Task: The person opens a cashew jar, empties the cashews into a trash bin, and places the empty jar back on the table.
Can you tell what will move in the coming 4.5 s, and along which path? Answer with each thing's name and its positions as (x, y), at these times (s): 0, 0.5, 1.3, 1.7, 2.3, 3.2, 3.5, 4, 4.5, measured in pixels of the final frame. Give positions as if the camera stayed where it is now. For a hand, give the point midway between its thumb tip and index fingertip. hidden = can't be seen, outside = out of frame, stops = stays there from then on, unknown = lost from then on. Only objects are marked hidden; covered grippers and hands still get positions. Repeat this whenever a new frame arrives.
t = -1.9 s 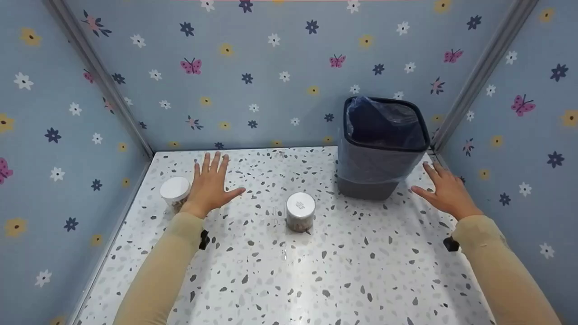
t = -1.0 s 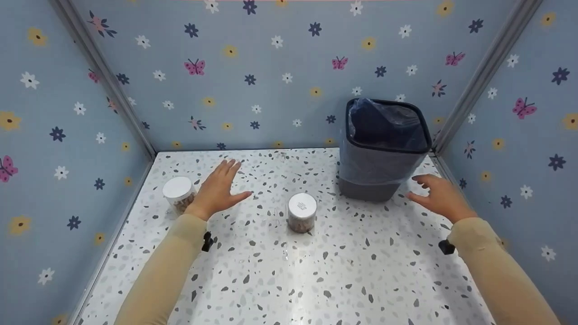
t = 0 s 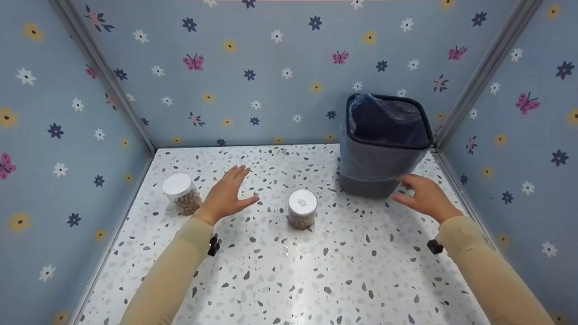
left hand: (248, 179) (252, 183) (257, 191) (260, 194) (263, 197) (269, 202) (270, 203) (273, 204) (277, 203)
right hand: (388, 185) (379, 186) (368, 189) (362, 193) (354, 196) (344, 199) (341, 199) (337, 200) (329, 202)

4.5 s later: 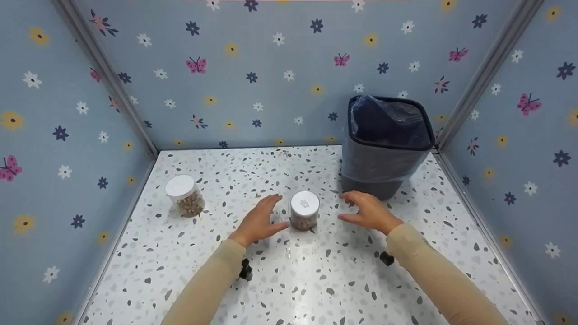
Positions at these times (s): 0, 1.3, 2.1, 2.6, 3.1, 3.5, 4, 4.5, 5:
left hand: (279, 205) (286, 206) (285, 205) (289, 208) (290, 209) (290, 209) (288, 207) stops
right hand: (332, 203) (320, 201) (310, 197) (304, 198) (300, 199) (299, 200) (303, 200) (305, 199) (306, 196)

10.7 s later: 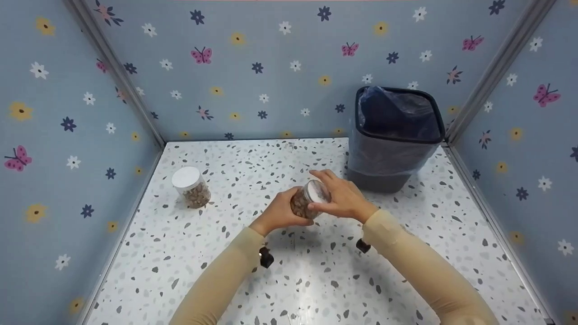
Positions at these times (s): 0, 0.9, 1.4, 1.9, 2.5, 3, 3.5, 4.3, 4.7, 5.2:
right hand: (302, 184) (308, 189) (308, 196) (310, 201) (308, 188) (310, 188) (309, 191) (312, 198) (311, 199) (306, 190)

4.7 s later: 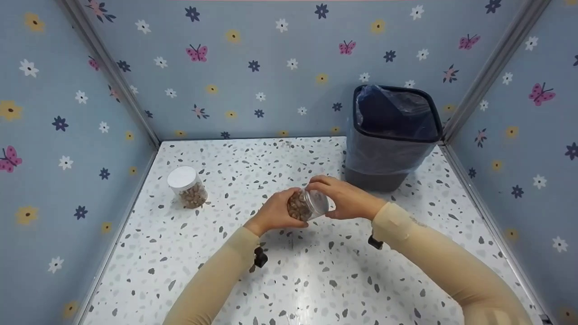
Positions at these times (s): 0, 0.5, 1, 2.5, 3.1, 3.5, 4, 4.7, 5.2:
round white jar lid: (317, 200) (317, 196) (317, 197) (319, 201) (319, 201) (318, 198) (319, 199) (327, 197) (334, 196)
right hand: (309, 199) (304, 189) (307, 185) (308, 200) (307, 198) (304, 192) (305, 194) (312, 192) (319, 192)

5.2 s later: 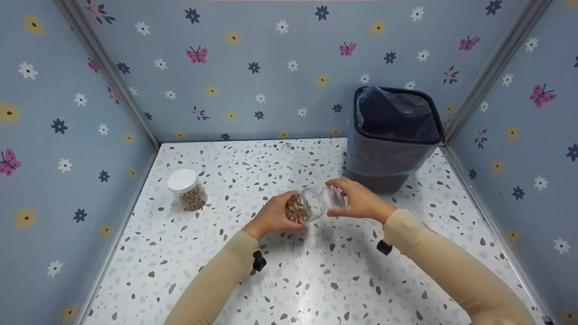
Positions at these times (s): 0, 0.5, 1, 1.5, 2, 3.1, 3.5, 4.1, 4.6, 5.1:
round white jar lid: (335, 198) (341, 200) (343, 206) (345, 213) (347, 220) (348, 225) stops
right hand: (319, 194) (326, 197) (331, 203) (334, 210) (337, 215) (338, 223) (338, 224) (337, 223) (338, 217) (341, 208)

